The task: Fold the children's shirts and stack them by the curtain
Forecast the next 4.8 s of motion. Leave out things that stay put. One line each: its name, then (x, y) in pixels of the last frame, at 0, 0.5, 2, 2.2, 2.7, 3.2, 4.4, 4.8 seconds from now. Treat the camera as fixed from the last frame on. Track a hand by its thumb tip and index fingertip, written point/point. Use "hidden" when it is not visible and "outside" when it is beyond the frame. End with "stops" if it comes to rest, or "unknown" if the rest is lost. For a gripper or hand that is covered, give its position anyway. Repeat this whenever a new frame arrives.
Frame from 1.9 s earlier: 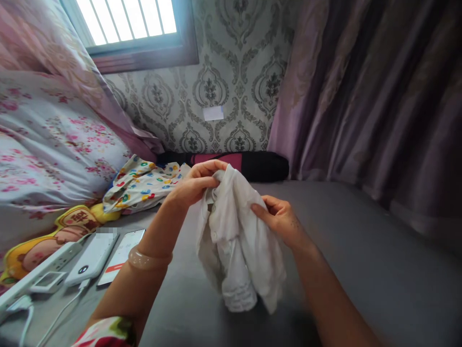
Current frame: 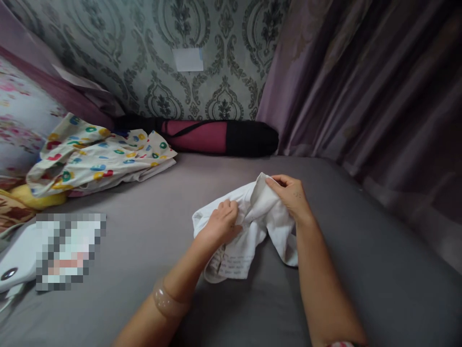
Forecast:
white long-sleeved children's shirt: (247, 226) (249, 226) (233, 175) (232, 183) (235, 179) (231, 176) (235, 248) (234, 238)
left hand: (238, 227)/(238, 217) (235, 222)/(239, 217) (161, 130)/(166, 129) (177, 135)/(178, 134) (185, 126)/(184, 128) (189, 131)/(190, 133) (201, 193)/(202, 195) (205, 187)/(204, 188)
right hand: (266, 179)/(265, 180) (269, 180)/(268, 182) (296, 137)/(292, 136) (291, 140)/(288, 142) (287, 134)/(284, 138) (289, 132)/(283, 138) (262, 195)/(261, 197) (258, 191)/(259, 193)

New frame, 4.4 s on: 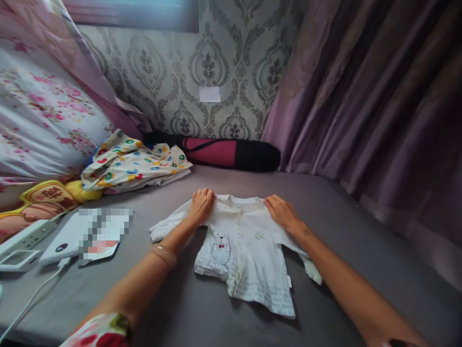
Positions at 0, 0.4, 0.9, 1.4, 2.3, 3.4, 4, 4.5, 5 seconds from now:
white long-sleeved children's shirt: (242, 247) (240, 240) (238, 222) (238, 224) (236, 219) stops
left hand: (215, 197)/(214, 199) (217, 193)/(215, 194) (218, 184)/(216, 185) (226, 187)/(224, 187) (235, 193)/(233, 188) (267, 213)/(266, 204) (266, 210)/(265, 204) (270, 212)/(263, 202) (260, 206)/(261, 200)
right hand: (267, 201)/(265, 203) (262, 199)/(263, 202) (258, 190)/(259, 193) (252, 189)/(251, 188) (279, 194)/(277, 195) (313, 224)/(302, 218) (307, 212)/(307, 213) (310, 210)/(308, 206) (318, 216)/(317, 222)

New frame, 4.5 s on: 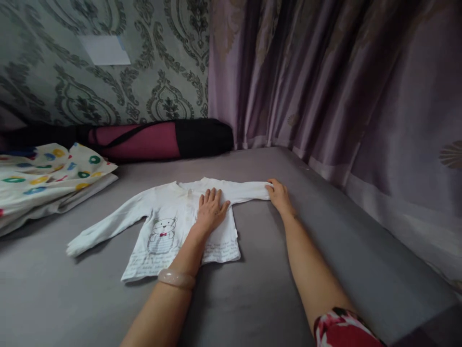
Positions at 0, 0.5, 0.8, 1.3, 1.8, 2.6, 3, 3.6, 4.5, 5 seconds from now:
left hand: (227, 202)/(220, 191) (215, 198)/(216, 191) (215, 190)/(218, 186) (221, 189)/(223, 184) (225, 189)/(221, 182) (234, 193)/(224, 182) (232, 194)/(229, 184) (234, 193)/(227, 183) (138, 211)/(134, 203) (80, 222)/(82, 220)
right hand: (268, 187)/(266, 182) (276, 190)/(276, 196) (274, 193)/(273, 194) (267, 186)/(266, 189) (283, 181)/(280, 182) (280, 186)/(280, 187) (235, 195)/(232, 186) (262, 189)/(266, 182) (201, 193)/(205, 184) (194, 190)/(200, 180)

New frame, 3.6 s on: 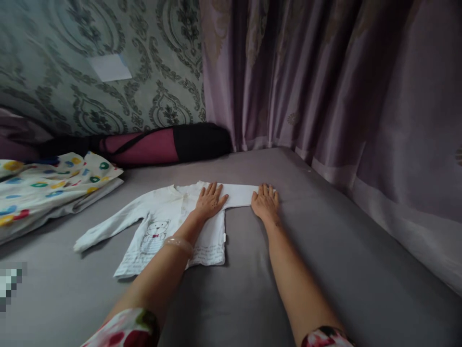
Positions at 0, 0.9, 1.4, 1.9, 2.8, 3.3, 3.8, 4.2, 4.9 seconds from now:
left hand: (227, 196)/(222, 186) (135, 213)/(133, 205) (86, 222)/(90, 219) (87, 231)/(88, 238) (71, 233)/(70, 223) (84, 226)/(82, 229) (70, 220)/(72, 218) (74, 223)/(77, 222) (105, 209)/(109, 204)
right hand: (256, 193)/(262, 186) (194, 196)/(200, 188) (188, 193)/(196, 184) (147, 200)/(158, 190) stops

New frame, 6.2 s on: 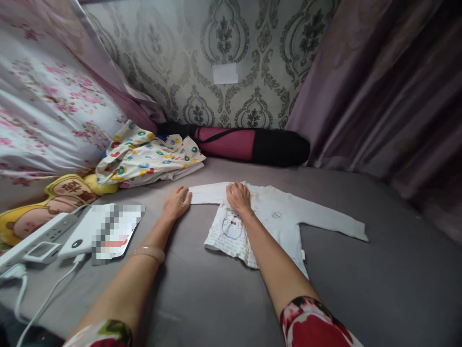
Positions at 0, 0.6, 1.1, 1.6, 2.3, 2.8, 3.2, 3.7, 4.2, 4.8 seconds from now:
left hand: (190, 194)/(190, 190) (190, 193)/(187, 188) (202, 209)/(200, 212) (219, 229)/(212, 236) (217, 228)/(212, 227) (213, 233)/(213, 225) (213, 237)/(212, 230) stops
right hand: (229, 187)/(230, 185) (260, 178)/(248, 178) (306, 229)/(302, 234) (297, 255)/(302, 265) (295, 253)/(299, 253) (297, 259)/(293, 246) (302, 267)/(297, 251) (257, 240)/(259, 220) (264, 200)/(270, 191) (257, 255)/(255, 230)

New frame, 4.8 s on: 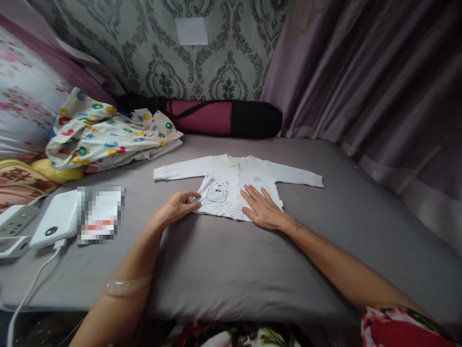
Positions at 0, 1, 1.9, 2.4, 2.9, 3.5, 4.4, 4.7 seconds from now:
left hand: (203, 203)/(202, 199) (202, 202)/(201, 201) (196, 205)/(190, 212) (197, 206)/(190, 212) (197, 207)/(190, 212) (196, 208)/(186, 212) (200, 197)/(200, 197) (201, 195)/(201, 197)
right hand: (244, 209)/(240, 191) (214, 242)/(207, 227) (199, 167)/(198, 166) (214, 170)/(213, 166) (208, 169)/(216, 160) (199, 193)/(206, 179) (217, 202)/(216, 190) (215, 220)/(210, 203)

